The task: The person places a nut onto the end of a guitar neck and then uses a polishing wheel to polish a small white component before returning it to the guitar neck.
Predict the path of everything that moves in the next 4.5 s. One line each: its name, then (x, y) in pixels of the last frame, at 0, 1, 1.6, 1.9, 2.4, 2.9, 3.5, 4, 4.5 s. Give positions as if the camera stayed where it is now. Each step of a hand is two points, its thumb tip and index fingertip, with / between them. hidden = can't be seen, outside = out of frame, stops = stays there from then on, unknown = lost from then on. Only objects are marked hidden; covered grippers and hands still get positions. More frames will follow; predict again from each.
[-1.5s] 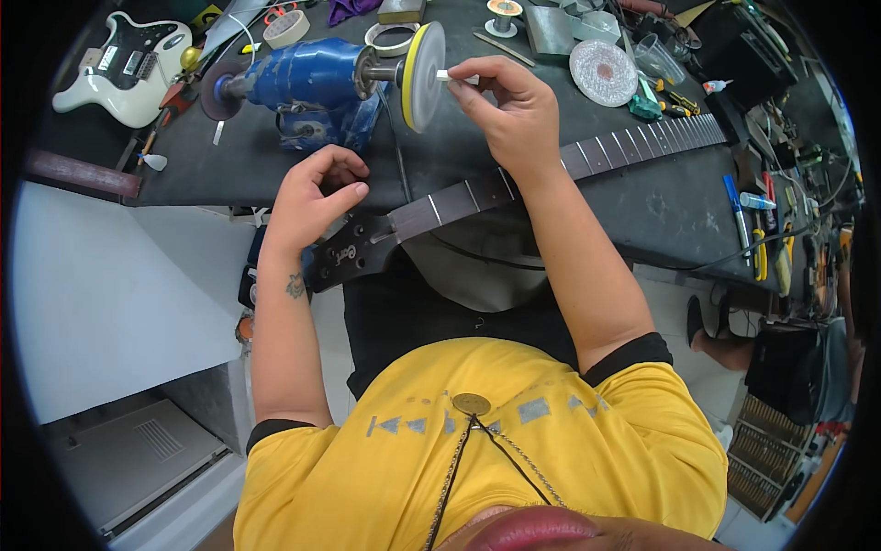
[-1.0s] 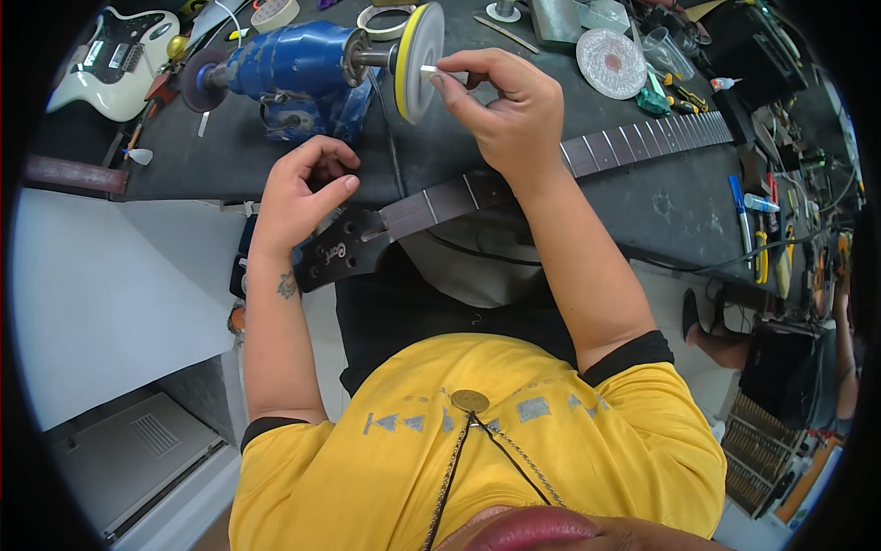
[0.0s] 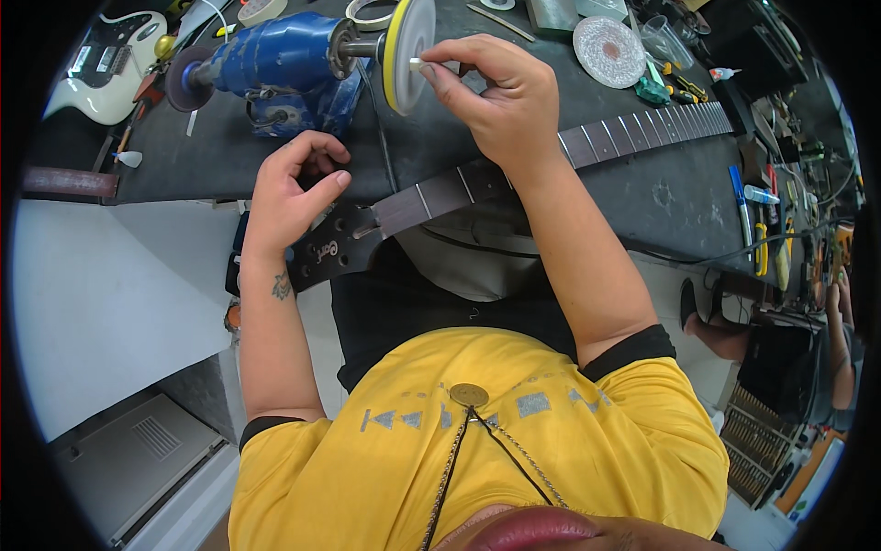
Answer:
small white guitar nut: (417, 62) (409, 83) (412, 71) (414, 66) (409, 80) (407, 84) (412, 71) (412, 73) (407, 85)
right hand: (432, 73)/(430, 59) (422, 94)/(422, 77) (430, 79)/(426, 67) (429, 74)/(428, 63) (427, 87)/(425, 75) (421, 95)/(422, 80) (429, 80)/(425, 68) (424, 85)/(427, 68) (422, 95)/(421, 80)

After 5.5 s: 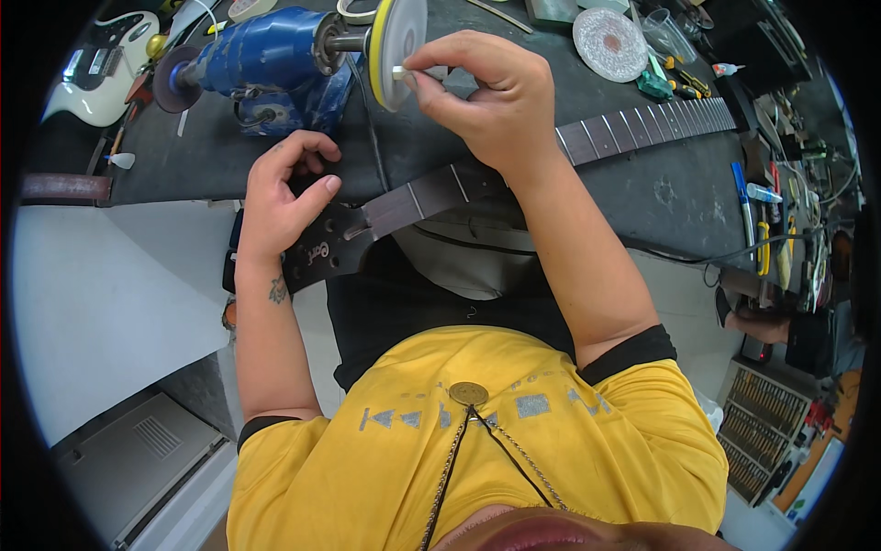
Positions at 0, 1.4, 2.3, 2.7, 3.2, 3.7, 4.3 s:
small white guitar nut: (399, 72) (401, 67) (398, 76) (401, 70) (396, 87) (403, 68) (409, 53)
right hand: (415, 83)/(414, 66) (414, 81)/(416, 64) (414, 88)/(414, 71) (415, 81)/(415, 66) (414, 96)/(412, 81) (418, 81)/(418, 63) (422, 63)/(422, 51)

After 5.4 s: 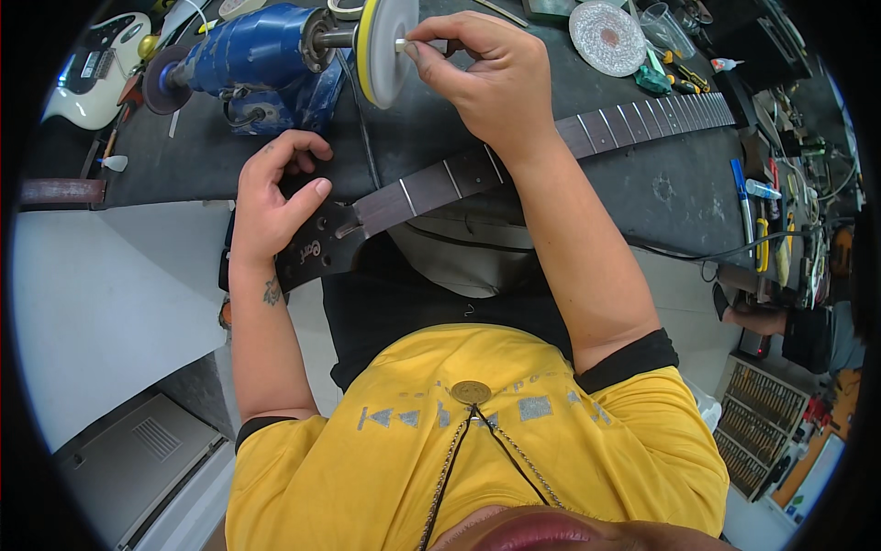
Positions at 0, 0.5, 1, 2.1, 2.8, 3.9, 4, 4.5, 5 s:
small white guitar nut: (402, 44) (402, 42) (403, 42) (400, 46) (414, 28) (411, 242) (416, 252) (401, 249) (351, 218)
right hand: (413, 51)/(414, 37) (414, 48)/(417, 35) (414, 48)/(416, 33) (412, 54)/(413, 39) (424, 38)/(432, 27) (434, 246)/(427, 233) (436, 235)/(424, 218) (417, 238)/(415, 221) (480, 145)/(498, 126)

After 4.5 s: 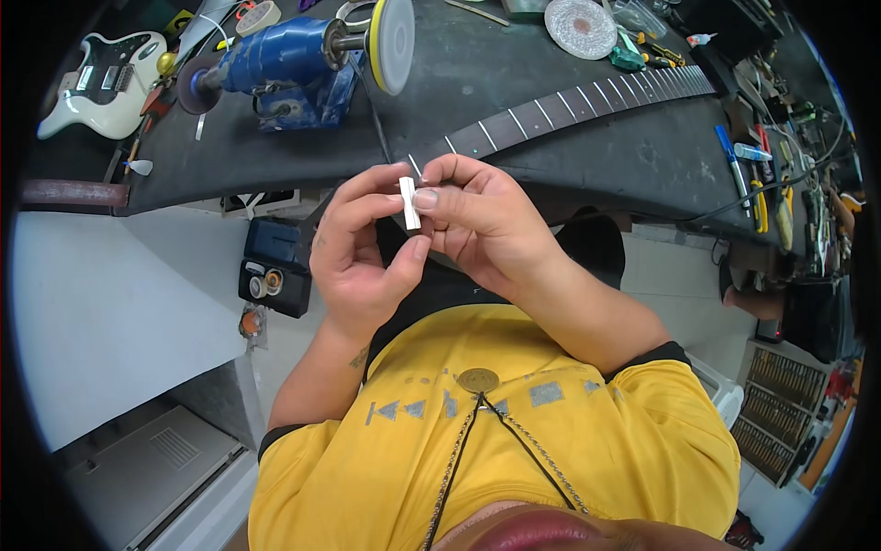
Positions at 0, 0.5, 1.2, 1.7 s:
small white guitar nut: (410, 202) (367, 195) stops
left hand: (414, 239)/(386, 196) (369, 214)/(359, 187) (372, 215)/(362, 200) (377, 219)/(364, 200)
right hand: (423, 188)/(421, 180) (474, 124)/(488, 107) (467, 131)/(484, 116) (466, 132)/(483, 117)

